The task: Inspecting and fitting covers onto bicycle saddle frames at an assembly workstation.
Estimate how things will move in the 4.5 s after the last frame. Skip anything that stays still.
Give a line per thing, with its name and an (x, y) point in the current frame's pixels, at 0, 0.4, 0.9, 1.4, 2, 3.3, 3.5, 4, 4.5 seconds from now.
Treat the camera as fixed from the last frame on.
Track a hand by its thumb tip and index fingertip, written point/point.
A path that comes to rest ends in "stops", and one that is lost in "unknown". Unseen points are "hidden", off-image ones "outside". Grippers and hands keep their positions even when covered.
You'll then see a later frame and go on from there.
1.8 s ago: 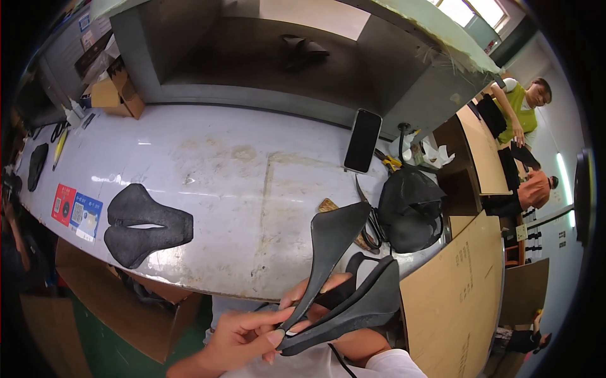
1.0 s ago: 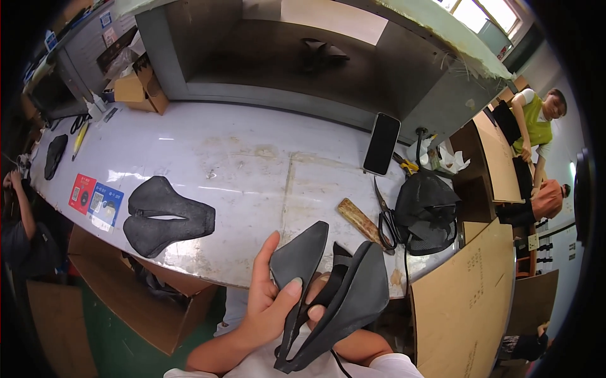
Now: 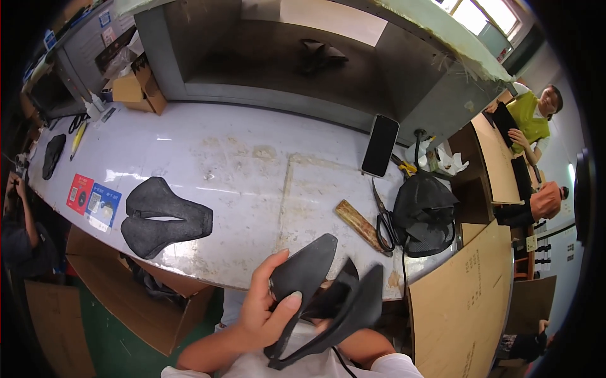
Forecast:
black saddle cover with padding: (327, 295) (310, 323) (312, 331) (313, 341) (330, 328) (315, 290) (300, 293) (310, 314) (327, 319)
left hand: (296, 298)/(280, 251) (289, 318)/(293, 273) (289, 342)/(295, 283) (306, 338)/(320, 308) (311, 337)/(322, 307) (173, 299)/(218, 303) (261, 305)/(254, 270) (264, 330)/(283, 294) (304, 328)/(322, 293)
right hand: (319, 304)/(318, 292) (320, 309)/(330, 299) (331, 325)/(339, 316) (315, 341)/(326, 332) (321, 341)/(344, 284) (334, 277)/(320, 284) (332, 261)/(315, 269) (321, 291)/(310, 289) (354, 299)/(333, 303)

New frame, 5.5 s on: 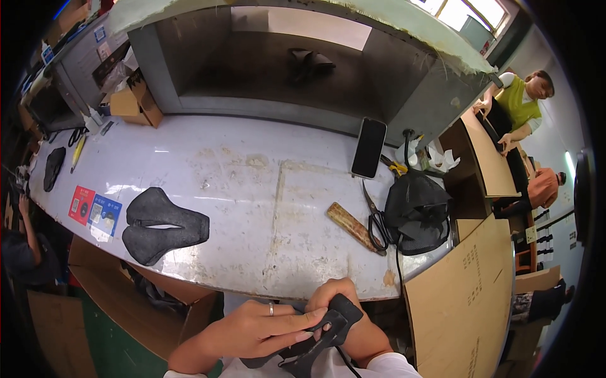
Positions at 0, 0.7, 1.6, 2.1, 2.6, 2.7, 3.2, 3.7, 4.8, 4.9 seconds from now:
black saddle cover with padding: (317, 338) (315, 325) (326, 318) (323, 321) (326, 319) (326, 319) (317, 303) (319, 305) (273, 258) (280, 257)
left hand: (305, 334)/(324, 312) (289, 326)/(302, 294) (293, 333)/(302, 300) (291, 327)/(301, 297) (299, 335)/(311, 307) (297, 335)/(309, 306) (288, 316)/(283, 276) (294, 321)/(292, 286) (260, 287)/(225, 248) (261, 281)/(232, 242)
right hand: (315, 323)/(321, 313) (303, 326)/(300, 308) (312, 336)/(294, 311) (307, 338)/(282, 310) (342, 304)/(302, 322) (322, 322)/(306, 321) (303, 333)/(283, 286) (301, 328)/(285, 278) (294, 314)/(302, 339) (297, 313)/(305, 339)

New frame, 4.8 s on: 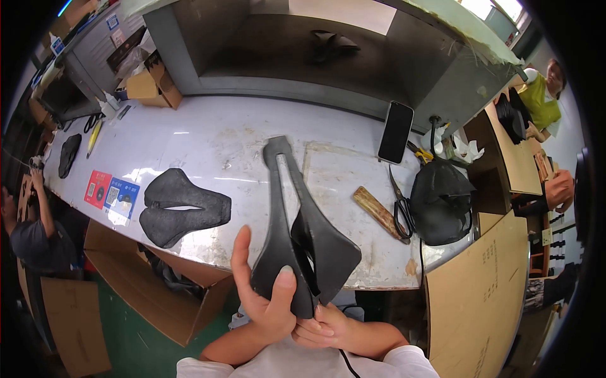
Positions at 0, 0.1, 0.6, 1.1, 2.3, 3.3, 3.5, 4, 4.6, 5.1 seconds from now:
black saddle cover with padding: (298, 241) (306, 240) (291, 235) (287, 234) (222, 266) (250, 291) (252, 294) (267, 294) (283, 307) (227, 292)
left hand: (285, 271)/(249, 230) (285, 265)/(256, 224) (285, 277)/(236, 239) (277, 259)/(242, 222) (227, 265)/(251, 256) (307, 317)/(291, 263) (293, 310)/(286, 278) (290, 291)/(286, 261) (269, 282)/(269, 250) (230, 230)/(253, 220)
right hand: (316, 301)/(323, 327) (320, 300)/(326, 327) (321, 301)/(317, 327) (328, 342)/(327, 275) (321, 308)/(311, 283) (294, 284)/(294, 291) (290, 286)/(294, 290) (302, 273)/(298, 290) (303, 301)/(297, 314) (316, 272)/(293, 288)

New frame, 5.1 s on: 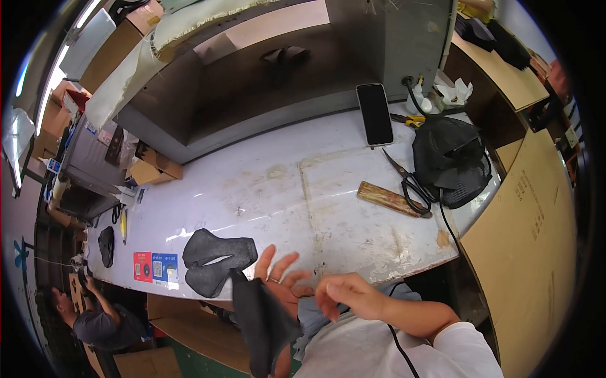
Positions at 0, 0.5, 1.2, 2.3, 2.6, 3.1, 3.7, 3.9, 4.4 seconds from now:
black saddle cover with padding: (262, 321) (266, 304) (293, 325) (306, 320) (306, 313) (306, 279) (267, 293) (248, 286) (288, 326)
left hand: (247, 271)/(268, 254) (223, 281)/(246, 254) (263, 301)/(288, 264) (292, 299)/(299, 284) (278, 290)/(289, 279) (314, 338)/(329, 307) (303, 304)/(302, 293) (290, 306)/(284, 284) (297, 291)/(303, 276)
right hand: (331, 282)/(319, 302) (323, 281)/(309, 291) (298, 284)/(307, 285) (311, 274)/(313, 294) (330, 300)/(332, 320) (333, 306)/(334, 306) (327, 302)/(331, 286) (326, 304)/(332, 277) (350, 259)/(347, 232)

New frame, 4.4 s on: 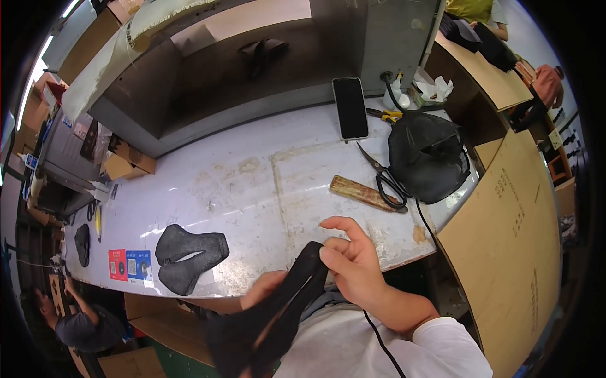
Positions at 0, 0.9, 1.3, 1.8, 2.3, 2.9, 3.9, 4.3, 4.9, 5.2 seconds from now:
black saddle cover with padding: (265, 321) (312, 302) (330, 307) (317, 290) (208, 104) (211, 86) stops
black saddle cover with padding: (262, 53) (262, 53) (262, 53) (262, 53) (262, 53) (262, 53) (316, 287) (307, 323) (294, 318) (290, 306)
left hand: (273, 285)/(278, 270) (297, 275)/(290, 268) (292, 265)/(300, 266) (283, 241)/(290, 245) (224, 117)/(217, 107) (258, 83)/(242, 73) (334, 261)/(331, 250) (321, 315)/(304, 309) (287, 297)/(284, 286) (273, 291)/(268, 278)
right hand: (326, 253)/(323, 225) (302, 268)/(299, 248) (304, 265)/(317, 279) (354, 241)/(343, 258) (388, 241)/(377, 248) (377, 249)/(368, 254) (360, 246)/(365, 235) (316, 300)/(336, 301) (294, 279)/(302, 283) (282, 278)/(286, 277)

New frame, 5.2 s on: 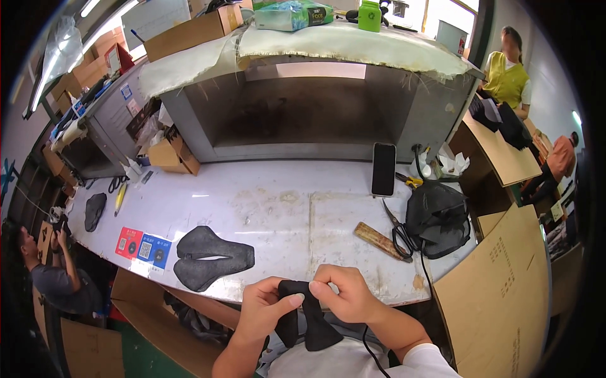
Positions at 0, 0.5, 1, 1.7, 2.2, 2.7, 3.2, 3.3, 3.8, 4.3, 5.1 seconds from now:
black saddle cover with padding: (305, 317) (314, 323) (315, 330) (302, 318) (299, 324) (311, 318) (308, 332) (307, 333) (302, 333) (287, 302) (292, 288)
left hand: (299, 298)/(297, 287) (295, 288)/(294, 276) (295, 284)/(295, 275) (282, 276)/(281, 270) (270, 276)/(272, 269) (298, 283)/(301, 281) (308, 286)/(303, 296) (309, 287)/(305, 298) (304, 291)/(306, 305) (285, 291)/(285, 297) (303, 295)/(299, 284)
right hand: (315, 285)/(315, 287) (315, 286)/(321, 299) (306, 300)/(303, 309) (317, 332)/(328, 334) (317, 329)/(319, 337) (312, 298)/(312, 287) (322, 302)/(314, 293) (324, 301)/(317, 294) (324, 289)/(316, 284) (312, 308)/(306, 289) (312, 294)/(298, 274)

